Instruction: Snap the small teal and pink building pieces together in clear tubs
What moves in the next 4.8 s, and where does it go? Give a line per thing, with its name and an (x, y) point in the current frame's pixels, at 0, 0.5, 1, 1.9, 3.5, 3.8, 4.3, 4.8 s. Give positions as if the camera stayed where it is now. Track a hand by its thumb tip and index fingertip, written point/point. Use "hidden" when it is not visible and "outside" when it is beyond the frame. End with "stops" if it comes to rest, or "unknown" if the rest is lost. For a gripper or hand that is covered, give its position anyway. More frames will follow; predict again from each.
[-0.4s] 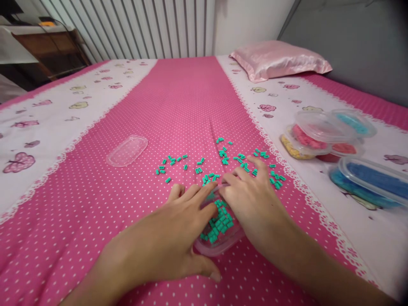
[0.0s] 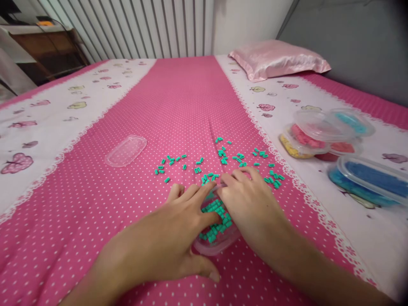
small teal building piece: hidden hidden hidden hidden hidden (157, 176) (195, 189) (201, 188)
left hand: (219, 278)/(215, 232) (218, 273)/(215, 233) (220, 276)/(216, 232) (220, 277)/(220, 231) (157, 186)/(162, 169) (162, 174)/(159, 169) (208, 199)/(193, 181) (207, 195)/(199, 189)
right hand: (230, 195)/(224, 198) (230, 195)/(224, 198) (227, 195)/(222, 198) (240, 208)/(234, 213) (240, 213)/(234, 213) (222, 168)/(219, 176) (204, 191)/(196, 193) (221, 192)/(214, 200)

